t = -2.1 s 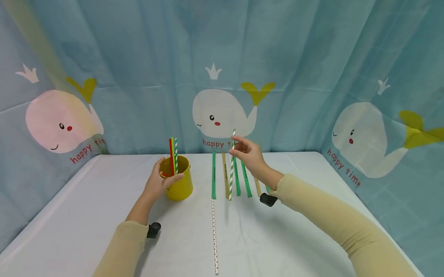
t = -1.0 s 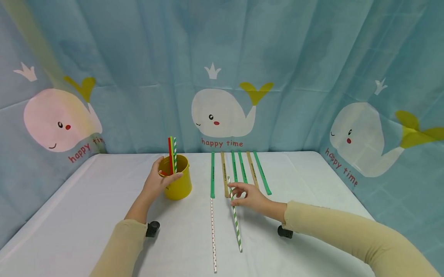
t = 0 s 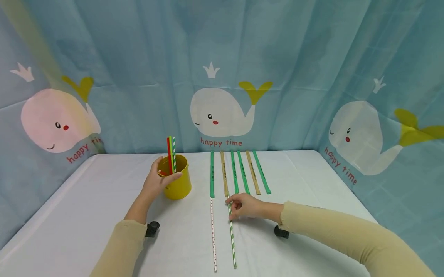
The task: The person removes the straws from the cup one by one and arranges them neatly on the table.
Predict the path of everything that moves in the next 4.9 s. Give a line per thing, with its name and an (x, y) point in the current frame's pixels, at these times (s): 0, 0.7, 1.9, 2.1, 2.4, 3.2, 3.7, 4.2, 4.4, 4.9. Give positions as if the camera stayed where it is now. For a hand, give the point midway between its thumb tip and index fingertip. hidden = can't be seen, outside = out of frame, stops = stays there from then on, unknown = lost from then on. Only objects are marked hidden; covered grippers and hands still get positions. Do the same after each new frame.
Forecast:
green and white striped straw: (232, 232) (223, 234) (229, 234) (226, 233) (227, 234) (232, 233) stops
right hand: (223, 212) (213, 217) (220, 217) (219, 212) (215, 217) (222, 219) (221, 215) (207, 185) (198, 171) (177, 153)

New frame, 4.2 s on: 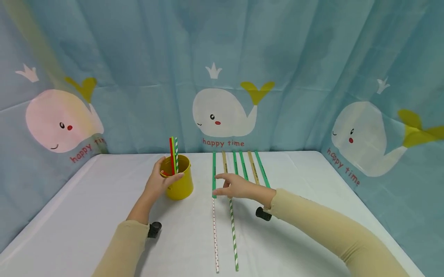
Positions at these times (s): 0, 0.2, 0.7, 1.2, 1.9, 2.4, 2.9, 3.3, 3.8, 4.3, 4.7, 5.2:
teal and white striped straw: (177, 163) (177, 163) (177, 163) (177, 164) (183, 157) (194, 148) (207, 141) (225, 153) (239, 174) (246, 188) (249, 203) (249, 214)
right hand: (209, 186) (200, 172) (179, 154) (170, 151) (177, 143) (191, 132) (206, 124) (221, 132) (231, 151) (237, 167) (238, 180) (237, 194)

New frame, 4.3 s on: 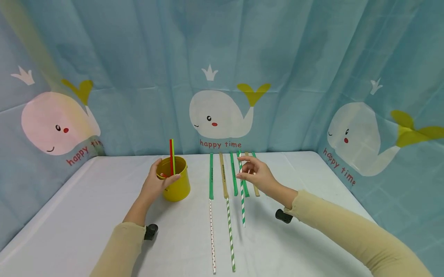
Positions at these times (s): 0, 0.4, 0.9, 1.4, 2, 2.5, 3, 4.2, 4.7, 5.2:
teal and white striped straw: (242, 189) (245, 204) (245, 215) (247, 227) (241, 233) stops
right hand: (233, 168) (234, 181) (234, 194) (232, 206) (230, 212) (232, 220) (233, 214) (172, 158) stops

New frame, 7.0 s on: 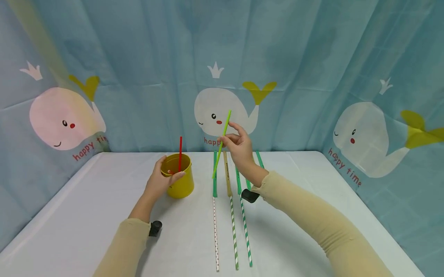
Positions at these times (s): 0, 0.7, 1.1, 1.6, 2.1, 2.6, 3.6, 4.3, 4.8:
lime green straw: (221, 145) (240, 163) (249, 171) (255, 178) (259, 192) (259, 207) (262, 230) stops
right hand: (220, 129) (235, 147) (242, 155) (248, 163) (249, 177) (250, 190) (249, 216) stops

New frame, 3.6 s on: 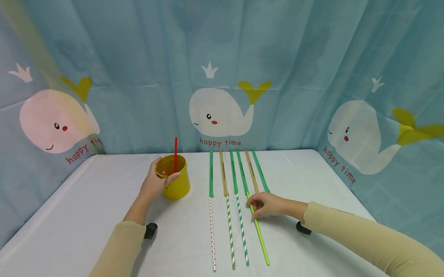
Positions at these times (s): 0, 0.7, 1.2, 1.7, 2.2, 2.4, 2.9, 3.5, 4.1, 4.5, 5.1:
red straw: (176, 163) (176, 163) (176, 163) (176, 163) (176, 163) (176, 163) (175, 163) (177, 161) (184, 151) (196, 145) (224, 146)
right hand: (245, 215) (247, 215) (246, 215) (235, 191) (205, 166) (191, 159) (170, 155) (170, 151) (180, 139) (194, 132) (222, 132)

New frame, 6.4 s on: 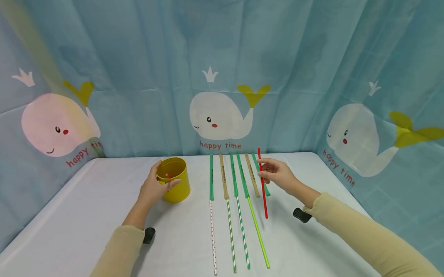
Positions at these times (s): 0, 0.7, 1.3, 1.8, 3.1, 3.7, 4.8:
red straw: (263, 183) (272, 211) (276, 228) (275, 230) (274, 232) (275, 240) (275, 240)
right hand: (254, 169) (259, 193) (259, 213) (259, 214) (261, 214) (233, 183) (162, 178)

